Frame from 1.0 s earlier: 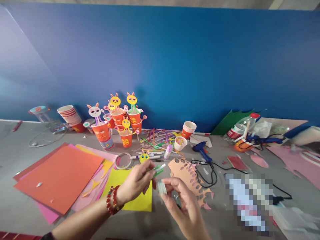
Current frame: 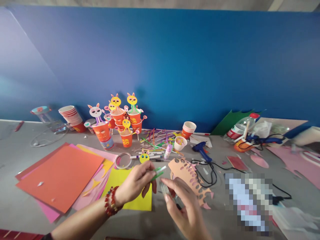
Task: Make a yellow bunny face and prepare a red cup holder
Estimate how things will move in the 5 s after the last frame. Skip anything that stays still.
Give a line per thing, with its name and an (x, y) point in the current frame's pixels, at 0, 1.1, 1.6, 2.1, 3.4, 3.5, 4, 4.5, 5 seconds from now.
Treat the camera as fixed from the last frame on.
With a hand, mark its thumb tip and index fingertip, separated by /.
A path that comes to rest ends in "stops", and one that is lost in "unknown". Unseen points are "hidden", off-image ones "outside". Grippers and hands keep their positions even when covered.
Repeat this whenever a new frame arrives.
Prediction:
green and white straw bundle: (158, 173) (158, 172) (153, 172) (152, 177) (155, 183) (155, 184) (153, 190) (158, 179) (157, 177)
small clear tape roll: (165, 189) (163, 188) (161, 181) (156, 185) (154, 198) (155, 200) (154, 207) (160, 197) (161, 195)
black-handled scissors: hidden hidden (178, 204) (178, 200) (184, 205) (185, 206) (188, 207) (181, 193) (168, 198)
left hand: (156, 171)/(154, 177) (158, 173)/(156, 178) (156, 174)/(152, 173) (156, 180)/(153, 182) (158, 183)/(154, 188) (159, 184)/(154, 188) (161, 188)/(156, 194) (162, 179)/(159, 185) (161, 176)/(158, 183)
right hand: (169, 193)/(161, 181) (166, 192)/(159, 181) (173, 191)/(171, 182) (185, 206)/(183, 198) (186, 219)/(191, 207) (187, 220)/(191, 207) (190, 218)/(195, 208) (173, 200)/(174, 189) (169, 202)/(166, 190)

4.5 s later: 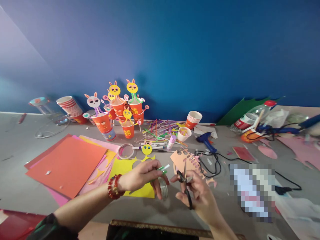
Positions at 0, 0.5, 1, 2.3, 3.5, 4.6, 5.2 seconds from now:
green and white straw bundle: (161, 171) (161, 169) (160, 169) (142, 173) (151, 186) (154, 197) (157, 177)
small clear tape roll: (163, 189) (165, 187) (165, 187) hidden (178, 160) stops
black-handled scissors: (185, 185) (172, 189) (169, 189) (175, 181) (176, 191) (176, 195) (176, 195)
left hand: (165, 171)/(162, 177) (164, 168)/(162, 174) (164, 167)/(161, 172) (147, 158)/(149, 164) (157, 176)/(155, 177) (161, 190)/(156, 186) (162, 175)/(155, 173)
right hand: (177, 191)/(178, 181) (172, 192)/(169, 182) (170, 193)/(167, 181) (182, 185)/(178, 173) (178, 188)/(179, 186) (161, 181)/(163, 185) (179, 159)/(179, 168)

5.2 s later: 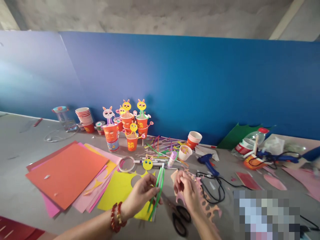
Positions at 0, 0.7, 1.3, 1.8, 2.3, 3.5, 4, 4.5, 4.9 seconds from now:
green and white straw bundle: (158, 191) (156, 193) (159, 197) (161, 197) (161, 199) (165, 202) (164, 198) (164, 200) (166, 202)
left hand: (162, 187)/(155, 186) (158, 188)/(154, 187) (162, 194)/(157, 193) (161, 194)/(160, 197) (161, 194)/(161, 197) (158, 188)/(172, 207) (167, 210)/(172, 215) (168, 209)/(173, 209) (171, 218)/(172, 218)
right hand: (180, 174)/(180, 185) (169, 180)/(167, 185) (162, 187)/(163, 191) (162, 187)/(164, 190) (162, 187)/(165, 190) (167, 184)/(170, 189) (163, 190)/(163, 189) (164, 187)/(164, 188) (163, 191)/(162, 193)

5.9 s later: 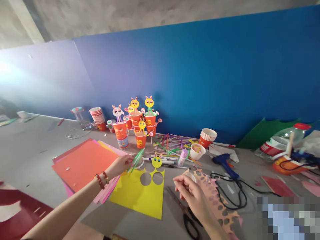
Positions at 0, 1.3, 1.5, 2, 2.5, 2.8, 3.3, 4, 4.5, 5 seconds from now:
black-handled scissors: (186, 213) (186, 213) (186, 213) (186, 213) (186, 213) (187, 212) (182, 212) (182, 201) (188, 177) (189, 198)
red paper cup: (208, 137) (210, 137) (209, 137) (223, 122) (156, 173) (145, 217) (144, 235) (157, 222) (152, 169) (156, 166)
left hand: (134, 164)/(135, 163) (214, 140)/(215, 136) (212, 139)/(213, 135) (222, 123)/(220, 124) (154, 161)/(149, 165) (137, 198)/(146, 177) (143, 201)/(166, 187) (146, 189)/(170, 173) (147, 153)/(159, 156) (149, 155)/(159, 155)
right hand: (175, 181)/(174, 184) (173, 194)/(172, 199) (172, 193)/(171, 198) (174, 192)/(173, 198) (176, 194)/(179, 194) (181, 198)/(181, 202) (180, 189)/(182, 198) (180, 196)/(174, 184) (187, 174)/(182, 184) (175, 190)/(173, 191)

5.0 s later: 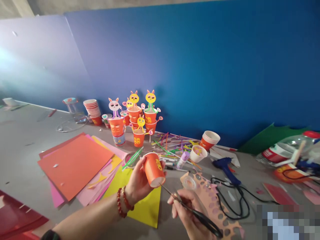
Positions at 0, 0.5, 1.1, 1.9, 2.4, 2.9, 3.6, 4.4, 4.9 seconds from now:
black-handled scissors: (193, 211) (183, 215) (183, 215) (185, 212) (184, 211) (187, 211) (185, 207) (188, 207) (186, 210)
red paper cup: (154, 169) (154, 172) (155, 169) (155, 170) (155, 170) (158, 174) (162, 176) stops
left hand: (147, 156)/(157, 156) (149, 160)/(159, 160) (152, 162)/(161, 164) (153, 161)/(163, 165) (152, 162)/(162, 168) (155, 166)/(167, 171) (163, 178)/(168, 180) (165, 181)/(170, 183) (164, 178)/(168, 179)
right hand: (175, 199)/(172, 199) (170, 206)/(163, 196) (170, 201)/(164, 195) (171, 196)/(165, 189) (171, 197)/(164, 192) (171, 196)/(166, 199) (177, 193)/(171, 204) (178, 189)/(172, 205) (174, 192)/(170, 205)

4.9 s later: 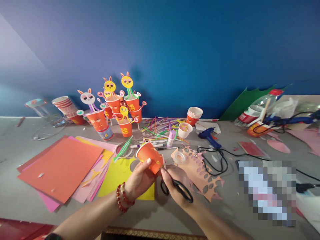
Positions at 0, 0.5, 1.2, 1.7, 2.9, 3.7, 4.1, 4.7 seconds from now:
black-handled scissors: (171, 180) (173, 177) (172, 179) (171, 179) (170, 177) (171, 187) (170, 179) (171, 183)

